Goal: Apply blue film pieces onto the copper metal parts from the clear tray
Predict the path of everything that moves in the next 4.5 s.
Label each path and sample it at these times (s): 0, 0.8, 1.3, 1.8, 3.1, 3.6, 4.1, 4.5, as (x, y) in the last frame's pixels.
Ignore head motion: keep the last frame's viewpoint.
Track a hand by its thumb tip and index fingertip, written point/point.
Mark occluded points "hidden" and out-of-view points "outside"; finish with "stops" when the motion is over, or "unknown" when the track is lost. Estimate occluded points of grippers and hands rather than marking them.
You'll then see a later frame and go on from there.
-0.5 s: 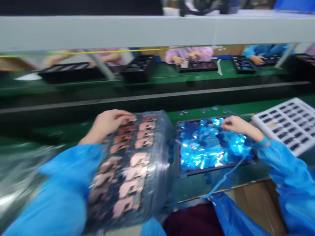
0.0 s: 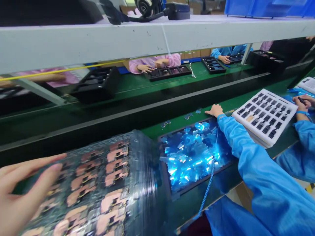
copper metal part: hidden (163, 176) (167, 175) (168, 174) hidden (57, 168) stops
copper metal part: hidden hidden hidden hidden hidden hidden (184, 129) (176, 164)
right hand: (205, 113)/(214, 108) (170, 187)/(148, 174) (171, 169)/(167, 170) (176, 173)/(171, 178) (207, 115)/(207, 113) (209, 107)/(211, 103) (187, 135)/(176, 112) (171, 171)/(172, 161)

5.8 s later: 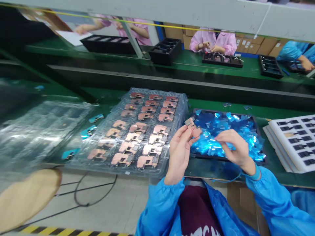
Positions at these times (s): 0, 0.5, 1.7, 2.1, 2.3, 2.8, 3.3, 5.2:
copper metal part: (192, 128) (132, 103) (136, 101) stops
copper metal part: hidden hidden hidden (221, 110) (204, 130) (204, 134) (206, 136) hidden
left hand: (193, 129)/(190, 127) (127, 104)/(130, 103) unknown
right hand: (222, 141)/(217, 141) (230, 131)/(229, 130) (248, 109)/(256, 105) (224, 117)/(226, 92) (208, 138)/(205, 117) (209, 131)/(204, 133) (210, 130)/(206, 131) (257, 110)/(257, 111)

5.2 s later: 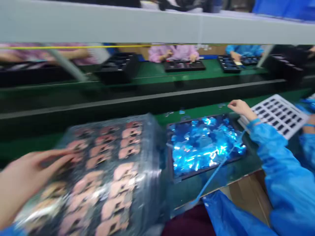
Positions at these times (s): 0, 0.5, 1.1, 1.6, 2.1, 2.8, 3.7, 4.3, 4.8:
copper metal part: hidden hidden (187, 133) (182, 154) (181, 155) (171, 155) (44, 175) (59, 164) (70, 157)
right hand: (230, 107)/(230, 107) (219, 107)/(223, 104) (191, 143)/(179, 116) (182, 152)/(184, 155) (185, 154)/(176, 156) (190, 166)/(180, 171) (210, 134)/(208, 130) (221, 106)/(222, 104) (203, 117)/(210, 110)

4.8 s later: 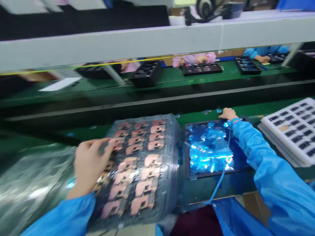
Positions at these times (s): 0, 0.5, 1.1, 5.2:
copper metal part: hidden (202, 150) (197, 168) (106, 160)
left hand: (114, 142)/(111, 142) (180, 178)/(181, 160) (197, 170)/(196, 165) unknown
right hand: (219, 118)/(226, 112) (205, 155)/(195, 128) (202, 160)/(197, 162) (238, 107)/(239, 104)

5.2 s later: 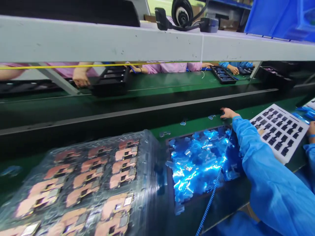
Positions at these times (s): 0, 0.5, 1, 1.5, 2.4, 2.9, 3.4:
copper metal part: hidden hidden (210, 134) (192, 185) (193, 187) (185, 185) (96, 231)
right hand: (219, 115)/(220, 112) (226, 118)/(229, 116) (208, 140)/(204, 128) (192, 199)/(185, 188) (195, 189)/(191, 192) (201, 203)/(193, 211) (210, 159)/(213, 158)

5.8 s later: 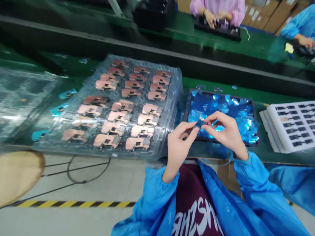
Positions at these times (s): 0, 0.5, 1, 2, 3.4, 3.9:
copper metal part: (199, 125) (198, 134) (200, 138) (121, 130) hidden hidden
left hand: (200, 128)/(198, 125) (198, 135)/(198, 130) (199, 138)/(199, 133) (110, 132)/(118, 126) unknown
right hand: (203, 126)/(205, 124) (206, 129)/(202, 129) (205, 132)/(202, 130) (224, 117)/(224, 118) (234, 94)/(231, 99) (248, 81)/(250, 82)

